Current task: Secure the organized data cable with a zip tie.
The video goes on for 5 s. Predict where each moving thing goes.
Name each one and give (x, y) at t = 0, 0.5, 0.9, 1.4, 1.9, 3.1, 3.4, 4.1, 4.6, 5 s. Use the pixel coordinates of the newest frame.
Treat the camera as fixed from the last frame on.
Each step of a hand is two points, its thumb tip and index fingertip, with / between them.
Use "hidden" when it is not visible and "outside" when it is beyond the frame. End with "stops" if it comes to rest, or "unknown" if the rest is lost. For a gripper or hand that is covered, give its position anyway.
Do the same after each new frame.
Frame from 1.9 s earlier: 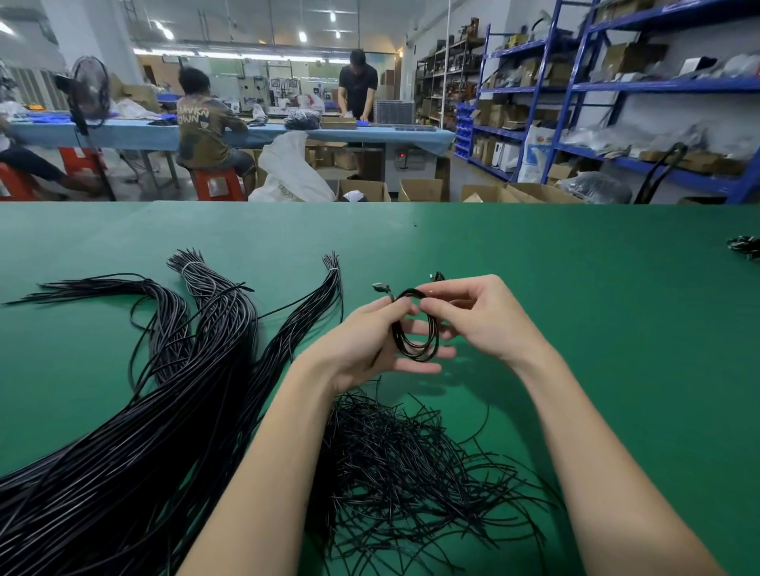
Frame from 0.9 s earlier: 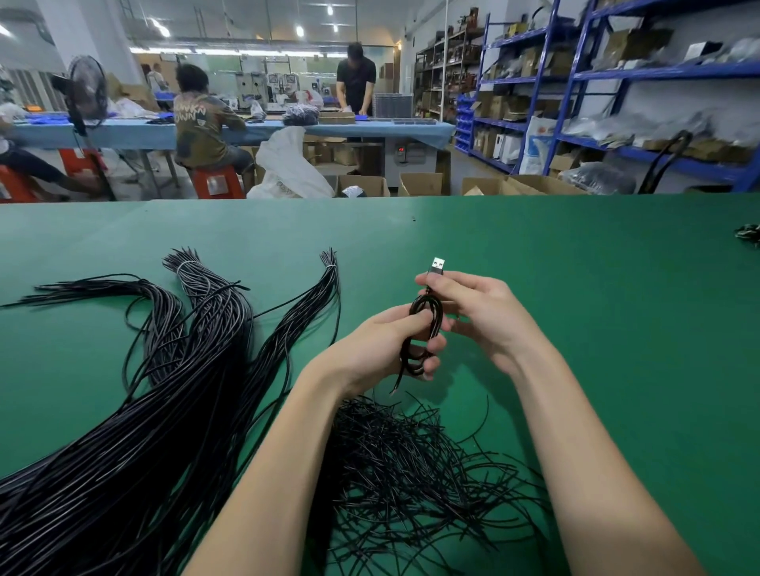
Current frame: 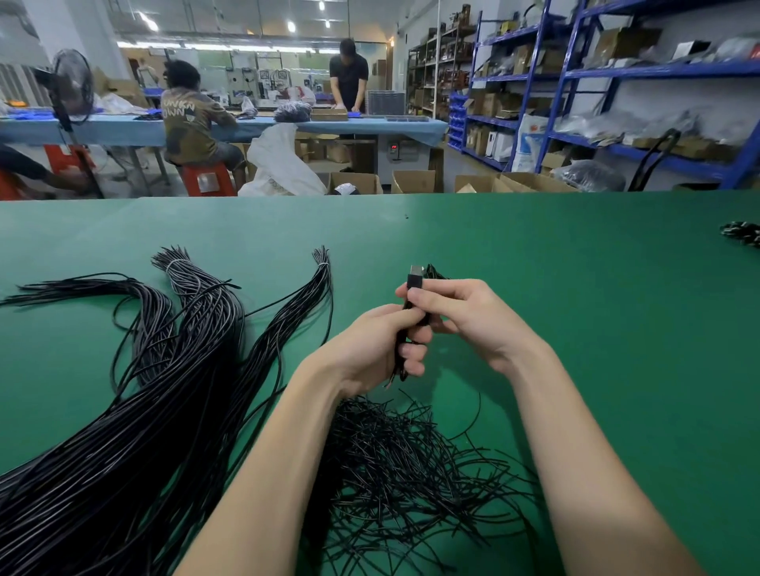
black USB data cable: (407, 327) (392, 313) (388, 301) (382, 292) (416, 318) (378, 302) (381, 305) (362, 306) (372, 299) (402, 288)
thin black twist tie: hidden hidden hidden hidden hidden hidden hidden (384, 411) (403, 388) (423, 267)
left hand: (427, 306)/(436, 321) (384, 280)/(408, 295) (374, 268)/(399, 282) (376, 271)/(398, 289) (420, 298)/(438, 321) (372, 276)/(387, 288) (376, 278)/(392, 288) (363, 298)/(370, 299) (370, 290)/(395, 296) (394, 291)/(403, 297)
right hand: (406, 294)/(397, 294) (401, 336)/(407, 351) (397, 339)/(395, 345) (400, 350)/(402, 355) (413, 272)/(413, 271) (390, 355)/(390, 367) (384, 366)/(393, 373) (375, 408)/(371, 402) (403, 384)/(400, 389) (430, 286)/(429, 283)

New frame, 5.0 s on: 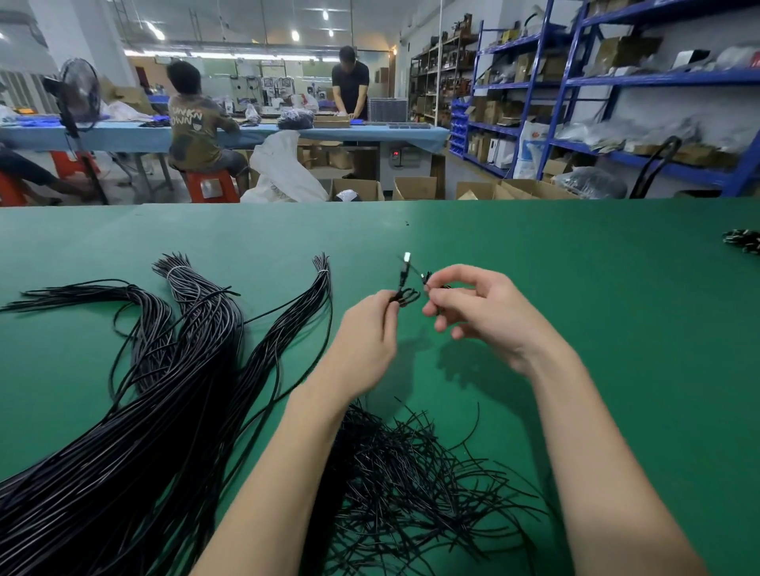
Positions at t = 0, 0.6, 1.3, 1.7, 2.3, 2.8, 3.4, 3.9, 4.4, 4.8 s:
black USB data cable: (400, 297) (409, 306) (405, 304) (406, 293) (419, 290) (415, 299) (391, 295) (420, 319) (438, 366) (406, 330)
thin black twist tie: (422, 277) (444, 279) (403, 286) (403, 297) (410, 288) (406, 297) (396, 295) (417, 312) (430, 354) (410, 315)
left hand: (392, 300)/(402, 306) (401, 319)/(406, 316) (404, 305)/(401, 290) (395, 297)/(394, 308) (409, 297)/(410, 299) (407, 292)/(416, 303) (390, 287)/(396, 287) (418, 314)/(430, 318) (427, 366)/(429, 363) (412, 320)/(411, 328)
right hand: (429, 295)/(427, 292) (426, 290)/(404, 290) (416, 304)/(407, 293) (412, 297)/(414, 296) (410, 303)/(409, 307) (410, 306)/(420, 312) (403, 299)/(402, 294) (428, 331)/(423, 310) (433, 350)/(425, 342) (420, 310)/(403, 311)

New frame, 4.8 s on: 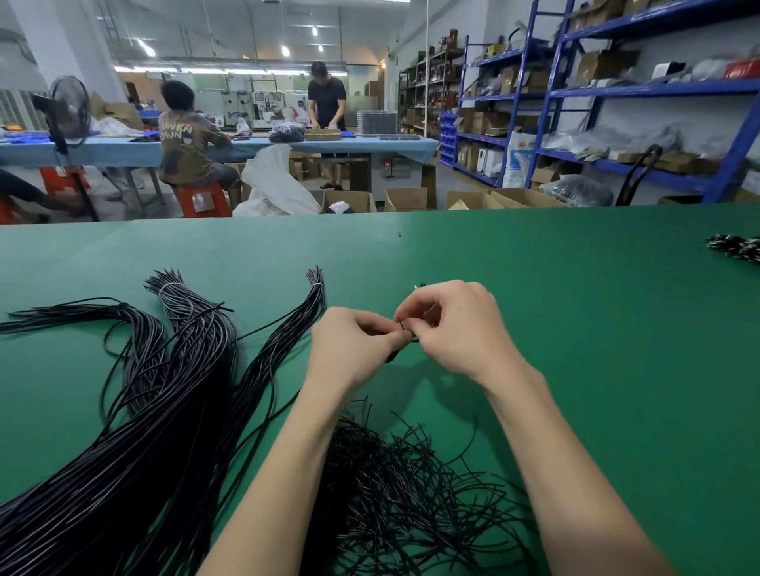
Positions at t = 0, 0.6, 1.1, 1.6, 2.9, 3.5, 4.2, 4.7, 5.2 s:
black USB data cable: (401, 342) (398, 335) (412, 337) (408, 312) (417, 315) (396, 319) (391, 321) stops
thin black twist tie: (405, 328) (405, 323) (419, 325) (408, 305) (414, 322) (397, 313) (396, 315) (389, 311) (391, 319)
left hand: (407, 333)/(407, 340) (404, 331)/(408, 330) (417, 324)/(420, 329) (403, 316)/(395, 300) (406, 327)/(412, 316) (400, 317)/(400, 315) (394, 318)/(397, 318) (387, 315)/(387, 314) (386, 319)/(389, 321)
right hand: (415, 322)/(398, 324) (415, 321)/(414, 316) (422, 334)/(424, 329) (416, 300)/(411, 304) (420, 328)/(417, 323) (396, 306)/(402, 308) (400, 317)/(402, 308) (393, 306)/(398, 305) (393, 319)/(394, 333)

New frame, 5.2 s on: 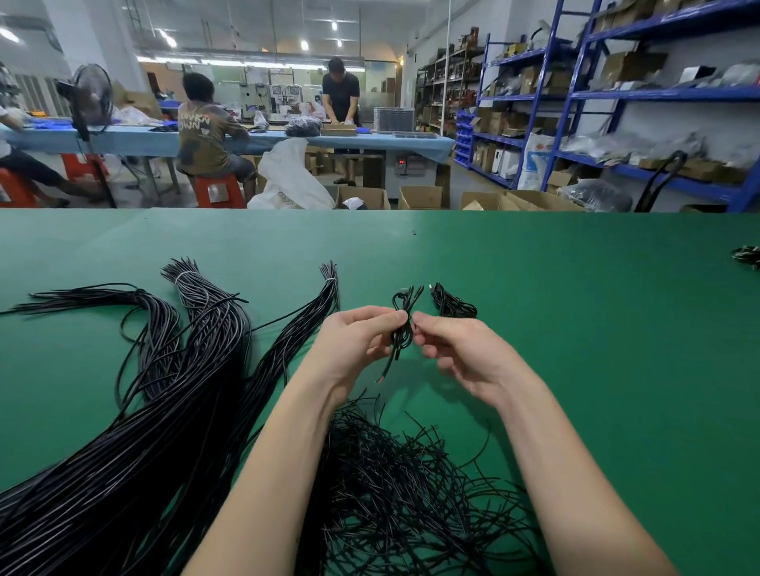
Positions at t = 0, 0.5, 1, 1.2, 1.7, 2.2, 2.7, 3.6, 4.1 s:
black USB data cable: (403, 321) (401, 322) (403, 310) (399, 310) (395, 302) (394, 304) (400, 304) (427, 354) (425, 338)
thin black twist tie: (407, 318) (404, 320) (407, 307) (401, 309) (396, 302) (394, 303) (398, 303) (426, 352) (424, 333)
left hand: (403, 318)/(406, 320) (404, 326)/(408, 328) (409, 314)/(396, 304) (403, 309)/(387, 302) (402, 305)/(385, 295) (411, 304)/(399, 312) (419, 307)/(414, 314) (446, 367)/(439, 369) (427, 315)/(432, 341)
right hand: (410, 318)/(410, 333) (406, 323)/(407, 315) (413, 302)/(413, 306) (416, 328)/(421, 326) (412, 333)/(420, 314) (412, 333)/(415, 320) (413, 328)/(436, 314) (421, 319)/(416, 333) (421, 301)/(420, 317)

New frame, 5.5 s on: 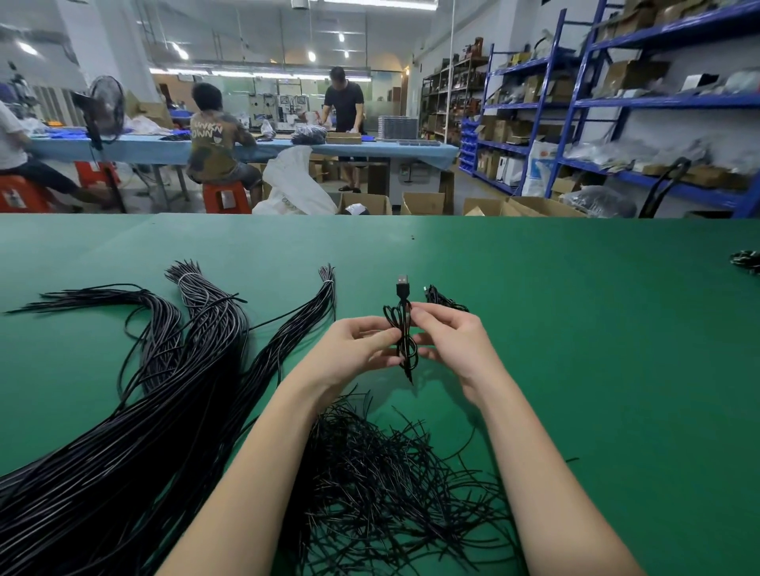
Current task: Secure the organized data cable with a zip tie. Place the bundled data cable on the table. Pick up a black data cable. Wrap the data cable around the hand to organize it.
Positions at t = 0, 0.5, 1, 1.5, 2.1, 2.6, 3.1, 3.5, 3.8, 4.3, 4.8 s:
black USB data cable: (404, 333) (419, 305) (422, 298) (413, 310) stops
black USB data cable: hidden hidden hidden hidden hidden (294, 392) (329, 299) (387, 327) (340, 319) (375, 353) (374, 371)
left hand: (400, 332)/(406, 332) (416, 293)/(409, 304) (413, 320)/(424, 303) (402, 329)/(412, 330) (399, 363)/(402, 369) unknown
right hand: (412, 309)/(408, 302) (441, 335)/(430, 343) (438, 345)/(428, 353) (435, 349)/(429, 356) (404, 322)/(397, 323) (307, 378)/(294, 372) (336, 293)/(328, 299) (421, 316)/(459, 350) (368, 341)/(370, 339) (384, 367)/(383, 388) (385, 391)/(387, 410)

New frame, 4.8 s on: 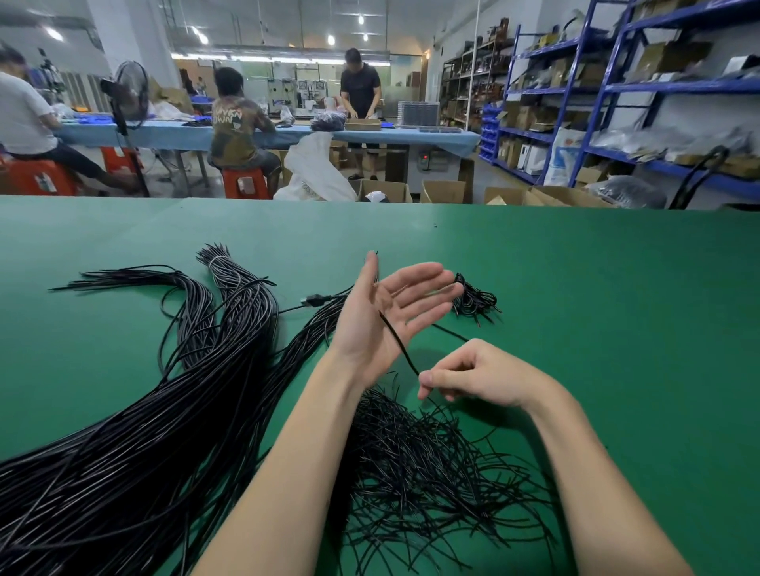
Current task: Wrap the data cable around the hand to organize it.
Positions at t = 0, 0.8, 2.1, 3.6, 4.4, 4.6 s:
black USB data cable: (406, 354) (425, 315) (393, 325) (378, 311) (406, 334) (403, 333)
left hand: (378, 251)/(447, 269) (427, 277)/(483, 348) (370, 285)/(415, 314) (352, 253)/(425, 268) (406, 279)/(451, 315) (403, 281)/(440, 311)
right hand: (415, 374)/(416, 393) (402, 261)/(432, 276) (403, 331)/(381, 325) (407, 340)/(420, 374) (452, 299)/(434, 300) (442, 327)/(438, 329)

